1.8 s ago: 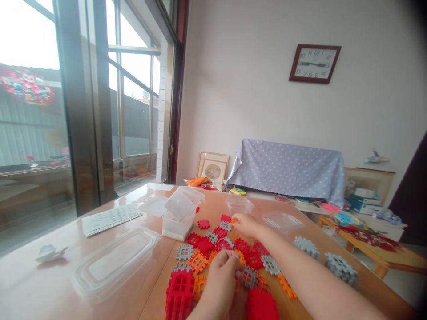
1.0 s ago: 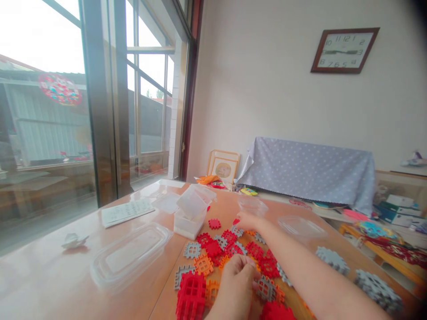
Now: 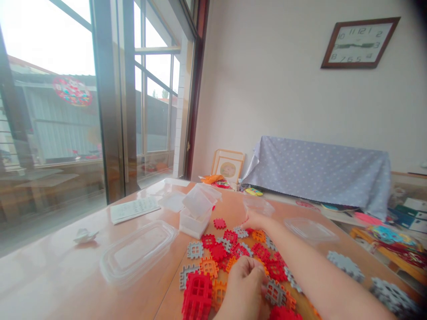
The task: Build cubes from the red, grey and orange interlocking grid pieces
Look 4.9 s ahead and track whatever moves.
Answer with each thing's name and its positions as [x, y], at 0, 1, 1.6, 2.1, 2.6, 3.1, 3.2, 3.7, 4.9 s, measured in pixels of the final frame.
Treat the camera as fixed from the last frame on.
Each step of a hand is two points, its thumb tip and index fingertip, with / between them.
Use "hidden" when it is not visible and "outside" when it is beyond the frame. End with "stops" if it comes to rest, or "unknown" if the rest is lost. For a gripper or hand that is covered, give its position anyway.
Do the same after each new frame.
solid red square piece: [246, 219] [274, 247] [269, 253] [268, 260] [285, 269] outside stops
left hand: [263, 267]/[262, 272] [276, 278]/[268, 257] [278, 271]/[269, 255] [266, 261]/[260, 266] [267, 257]/[266, 268] [266, 256]/[264, 267] [267, 257]/[264, 268] [267, 258]/[264, 269] [260, 270]/[252, 268]
right hand: [243, 228]/[246, 224] [275, 240]/[272, 238] [274, 246]/[272, 242] [275, 257]/[270, 245] [299, 296]/[287, 255] outside/[294, 293] outside/[291, 293] outside/[293, 291] [219, 223]/[212, 214]

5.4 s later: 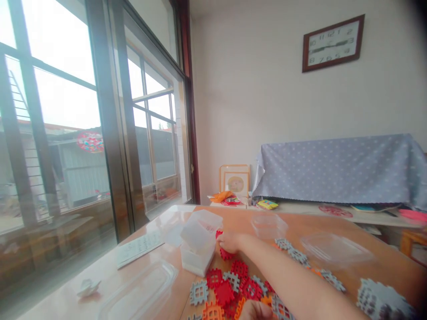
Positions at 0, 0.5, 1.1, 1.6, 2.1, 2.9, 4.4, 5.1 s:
solid red square piece: [239, 263] [256, 273] [263, 269] [269, 265] [288, 318] outside outside outside

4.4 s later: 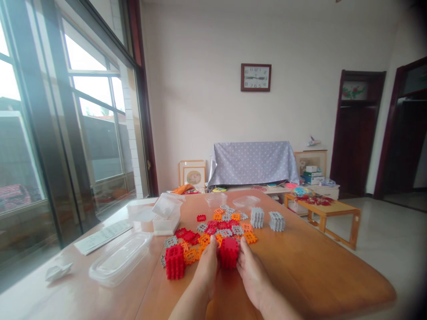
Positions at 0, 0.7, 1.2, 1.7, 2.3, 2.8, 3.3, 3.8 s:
left hand: [217, 238]/[223, 243] [225, 275]/[220, 238] [226, 272]/[222, 240] stops
right hand: [247, 240]/[233, 239] [234, 265]/[227, 233] [232, 263]/[221, 238] [236, 252]/[234, 229] [244, 244]/[240, 244] [237, 252]/[237, 244] [238, 245]/[236, 240] [239, 245]/[236, 239]

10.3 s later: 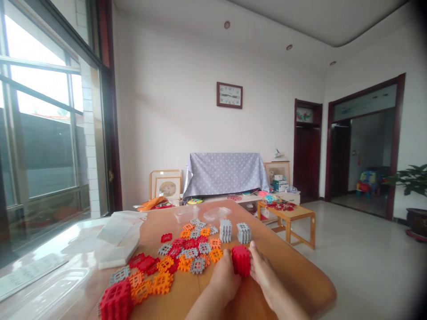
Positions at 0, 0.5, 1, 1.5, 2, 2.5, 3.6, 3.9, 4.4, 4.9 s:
solid red square piece: hidden hidden hidden hidden hidden hidden [171, 259] [215, 283] [224, 292] [237, 238]

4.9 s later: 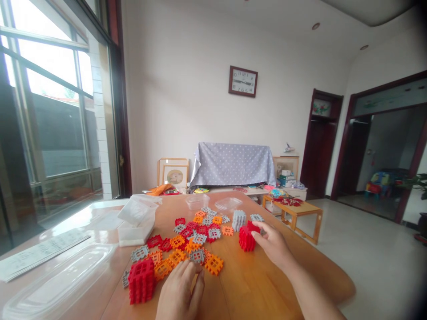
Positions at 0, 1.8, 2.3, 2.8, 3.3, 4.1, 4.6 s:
stack of grey grid pieces: [257, 220] [257, 221] [270, 239] [266, 264] [224, 258] [216, 255] [216, 255]
right hand: [255, 233]/[253, 223] [252, 227]/[269, 215] [269, 246]/[283, 229] [265, 274]/[276, 248] [224, 269]/[235, 242] unknown

